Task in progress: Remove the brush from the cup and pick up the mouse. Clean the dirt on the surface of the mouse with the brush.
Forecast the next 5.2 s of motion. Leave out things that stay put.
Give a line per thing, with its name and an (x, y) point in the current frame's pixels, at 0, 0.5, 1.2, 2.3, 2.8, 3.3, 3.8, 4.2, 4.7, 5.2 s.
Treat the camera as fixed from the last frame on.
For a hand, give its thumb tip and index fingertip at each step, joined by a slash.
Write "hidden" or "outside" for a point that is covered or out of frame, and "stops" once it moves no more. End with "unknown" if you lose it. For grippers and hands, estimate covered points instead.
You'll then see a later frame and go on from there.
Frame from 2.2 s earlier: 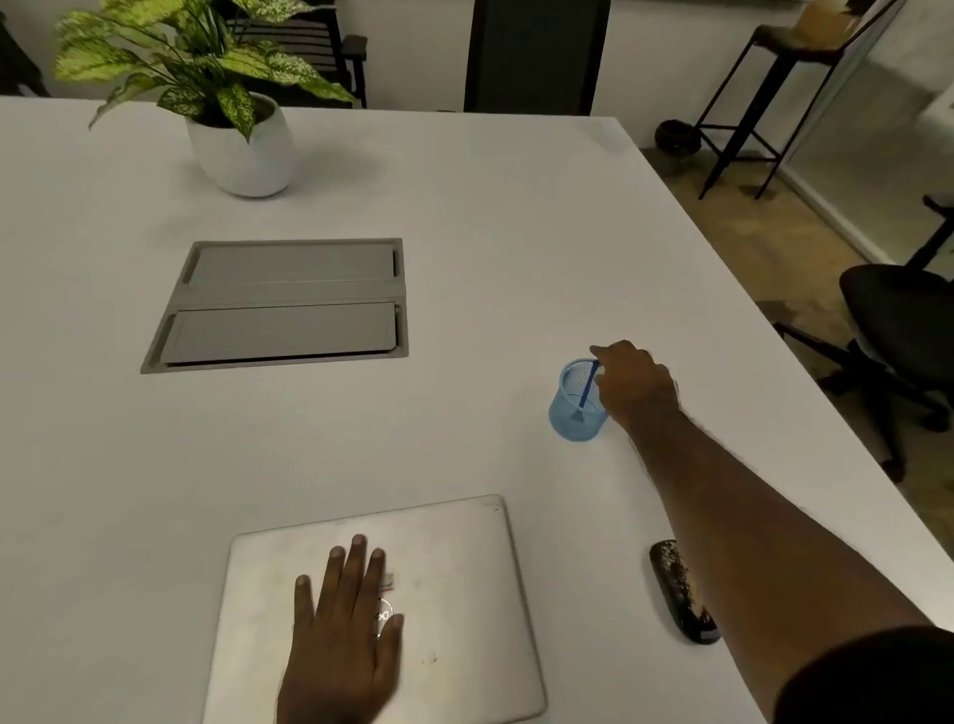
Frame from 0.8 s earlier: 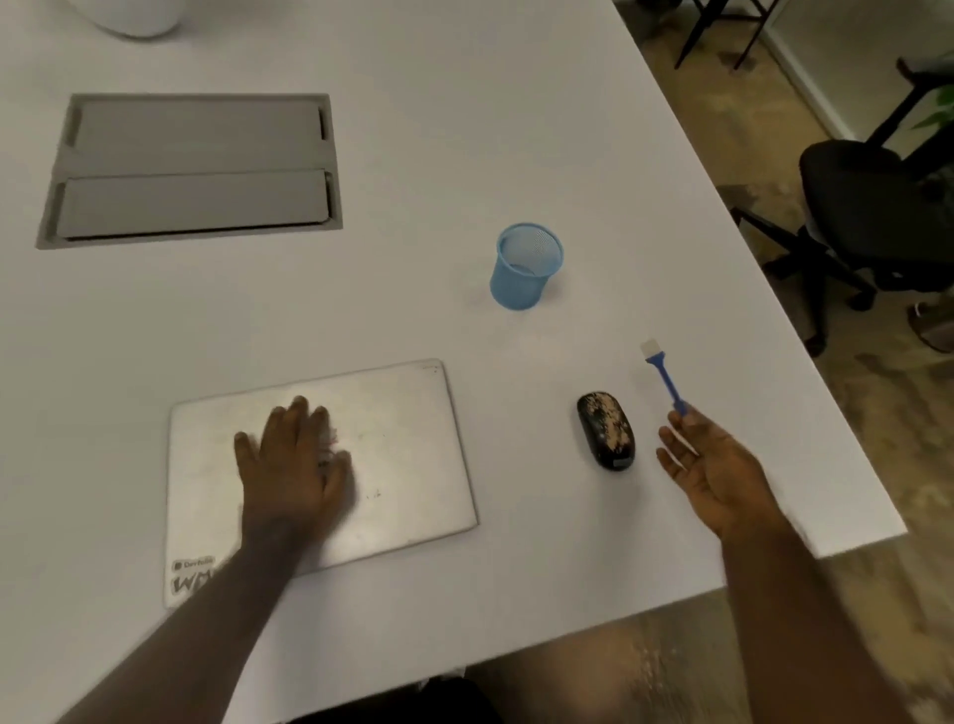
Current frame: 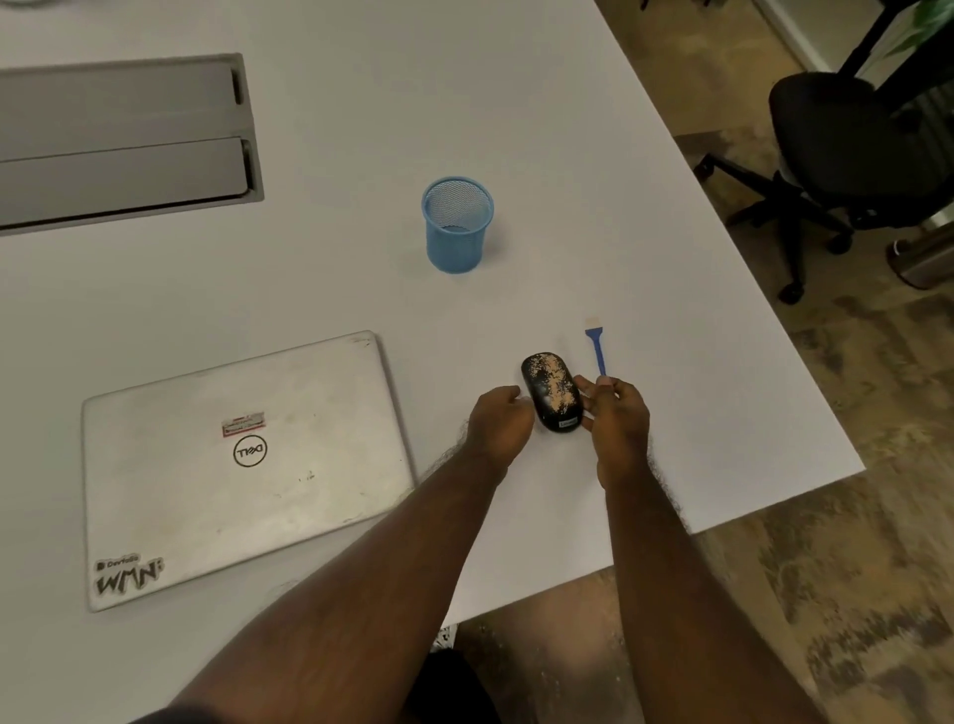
small blue brush: (599, 354) (601, 356) (630, 379) outside outside outside outside outside outside outside
black computer mouse: (553, 391) (556, 390) (562, 408) outside outside outside outside outside outside outside
left hand: (523, 411)/(536, 417) (527, 388)/(543, 392) (536, 396)/(556, 396) outside outside outside outside outside outside outside
right hand: (602, 383)/(593, 380) (607, 382)/(596, 378) (636, 413)/(621, 407) outside outside unknown

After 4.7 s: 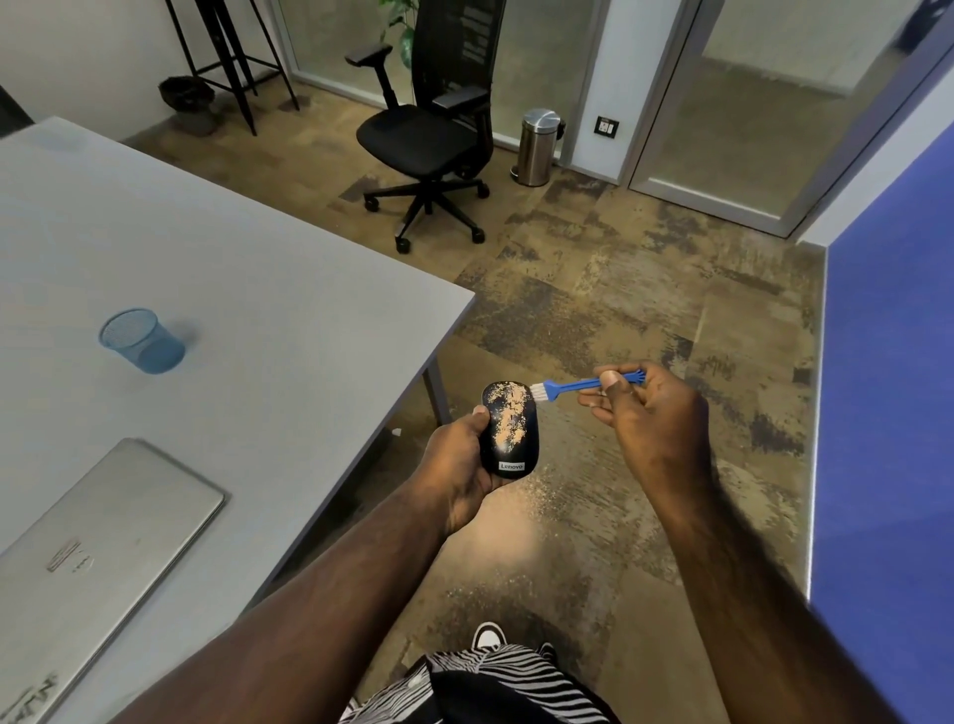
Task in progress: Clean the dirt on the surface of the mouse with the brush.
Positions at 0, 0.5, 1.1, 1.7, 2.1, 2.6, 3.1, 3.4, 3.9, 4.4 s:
small blue brush: (587, 385) (593, 384) (604, 378) (604, 368) (593, 374) (608, 380) (612, 401) (611, 405) (619, 414) (604, 417)
black computer mouse: (510, 428) (519, 428) (534, 435) stops
left hand: (485, 416)/(511, 417) (495, 411)/(525, 418) (512, 417)/(542, 420) stops
right hand: (608, 373)/(600, 373) (612, 369)/(605, 371) (623, 364)/(614, 363) (622, 356)/(614, 358) (611, 361)/(599, 360) (623, 367)/(613, 366) (627, 383)/(616, 385) (628, 386)/(617, 382) (638, 394)/(625, 391) (628, 403)/(615, 398)

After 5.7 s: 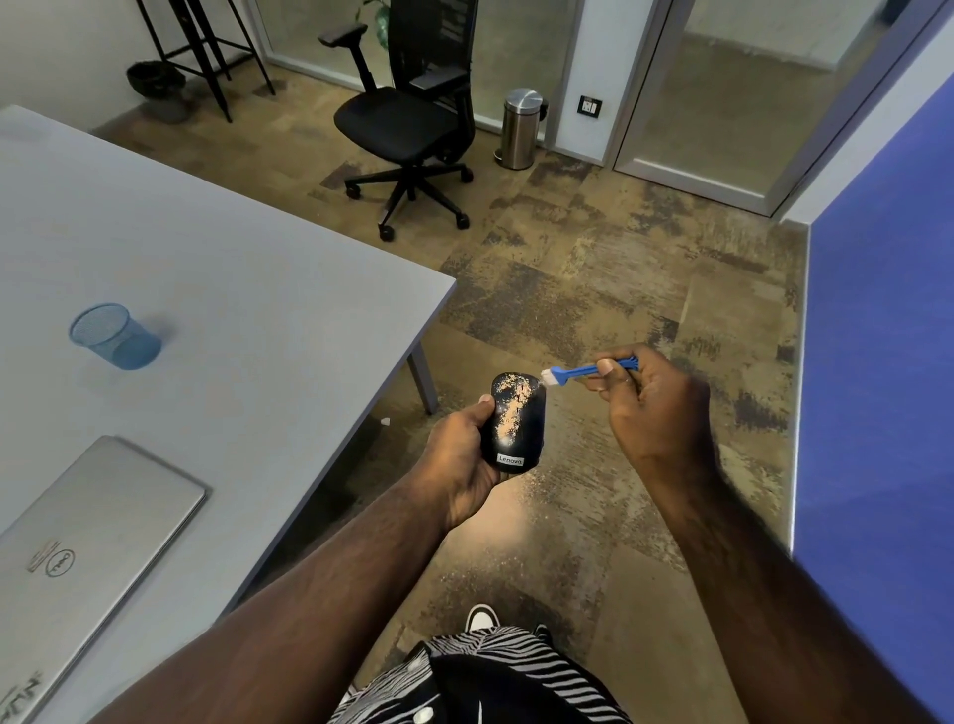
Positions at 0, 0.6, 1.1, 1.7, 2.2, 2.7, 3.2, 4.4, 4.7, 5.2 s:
small blue brush: (589, 370) (583, 368) (583, 370) (591, 400) (566, 427) (610, 388) (604, 396) (598, 358) (593, 359) (606, 382)
black computer mouse: (514, 422) (517, 425) (516, 424) (514, 417) (523, 412) (522, 415) (522, 416) (533, 428) stops
left hand: (491, 406)/(520, 410) (496, 406)/(524, 412) (494, 404)/(528, 411) (493, 398)/(529, 407) (498, 394)/(536, 397) (496, 395)/(537, 404) (497, 398)/(538, 409) stops
right hand: (607, 359)/(598, 354) (600, 354)/(592, 351) (601, 355)/(590, 351) (617, 384)/(602, 380) (588, 417)/(577, 411) (636, 374)/(623, 364) (626, 376)/(615, 370) (618, 345)/(608, 342) (612, 341)/(600, 339) (625, 360)/(614, 362)

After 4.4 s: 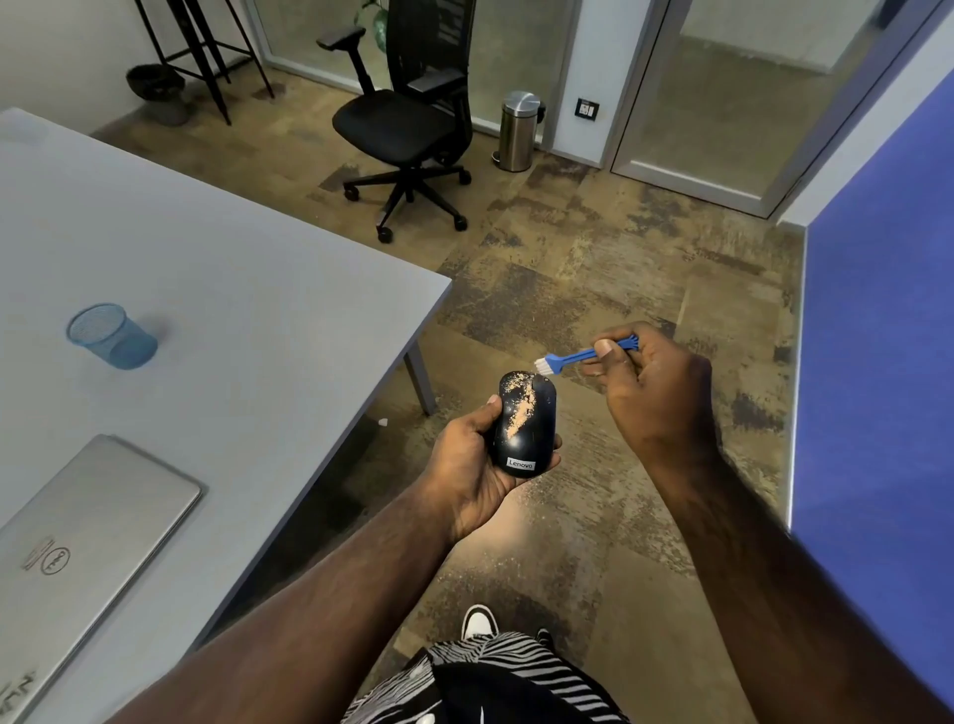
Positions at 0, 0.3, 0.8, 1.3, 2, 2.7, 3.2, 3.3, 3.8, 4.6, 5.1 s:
small blue brush: (586, 354) (581, 355) (593, 378) (599, 378) (544, 435) (599, 387) (597, 382) (584, 398) (589, 389) (568, 420) (582, 394)
left hand: (500, 403)/(537, 411) (499, 402)/(537, 410) (493, 404)/(531, 410) (496, 403)/(535, 411) (492, 401)/(533, 407) (490, 398)/(529, 403) (487, 397)/(527, 403) stops
right hand: (605, 341)/(596, 338) (600, 337)/(588, 335) (612, 356)/(601, 357) (620, 362)/(608, 360) (565, 428)/(552, 419) (618, 386)/(607, 374) (620, 372)/(607, 361) (608, 380)/(597, 368) (611, 375)/(597, 367) (591, 410)/(576, 402) (606, 386)/(591, 377)

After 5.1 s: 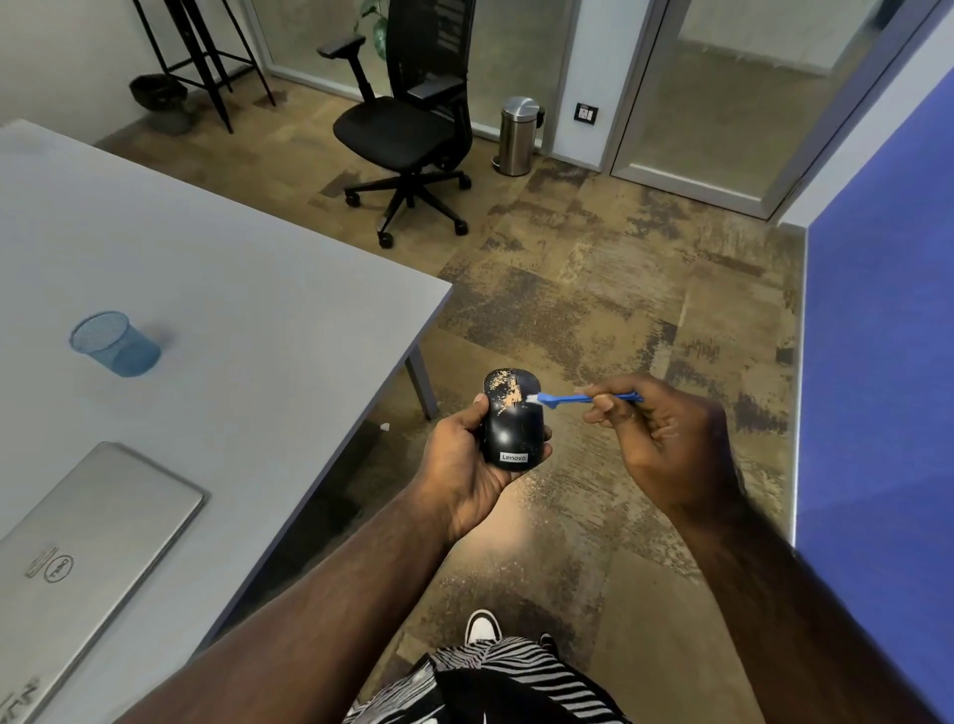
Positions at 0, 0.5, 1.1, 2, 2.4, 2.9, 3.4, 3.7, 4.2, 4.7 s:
small blue brush: (581, 399) (577, 443) (591, 405) (557, 400) (580, 372) (592, 369) (574, 372) (576, 368) (575, 384) (587, 397)
right hand: (606, 391)/(591, 381) (597, 427)/(584, 423) (614, 403)/(602, 393) (579, 380)/(568, 379) (601, 355)/(591, 352) (611, 353)/(601, 351) (593, 357)/(582, 351) (594, 355)/(581, 352) (591, 369)/(579, 364) (599, 379)/(588, 376)

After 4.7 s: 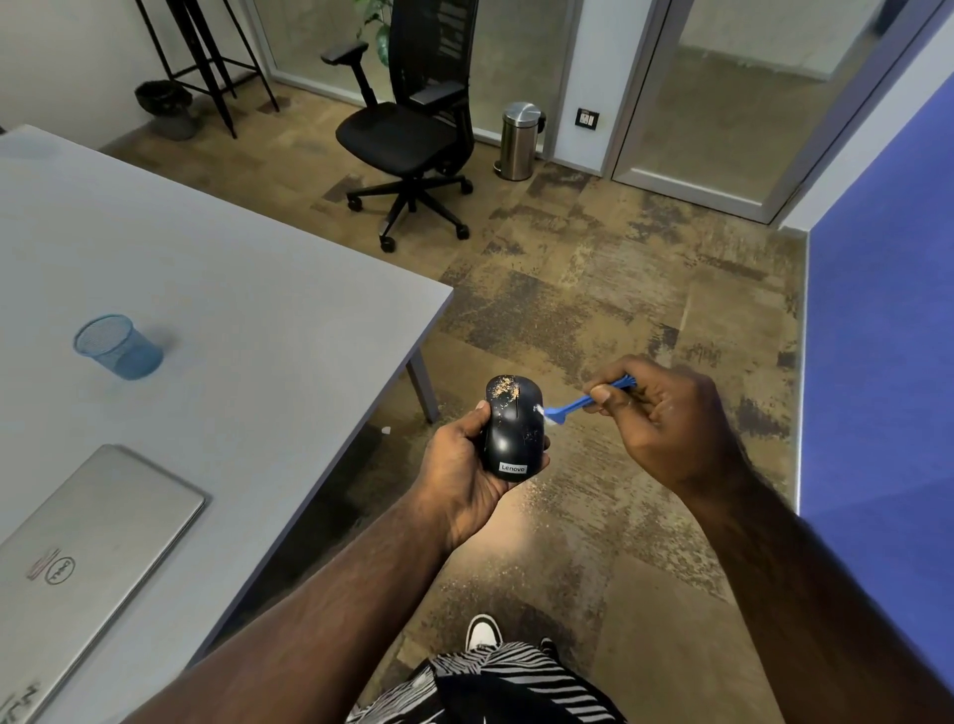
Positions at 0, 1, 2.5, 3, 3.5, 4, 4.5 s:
small blue brush: (586, 400) (576, 445) (539, 389) (514, 436) (523, 411) (525, 407) (553, 380)
right hand: (598, 383)/(588, 379) (591, 428)/(578, 425) (563, 374)/(550, 369) (529, 414)/(520, 408) (541, 398)/(532, 392) (545, 395)/(536, 387) (572, 362)/(562, 357)

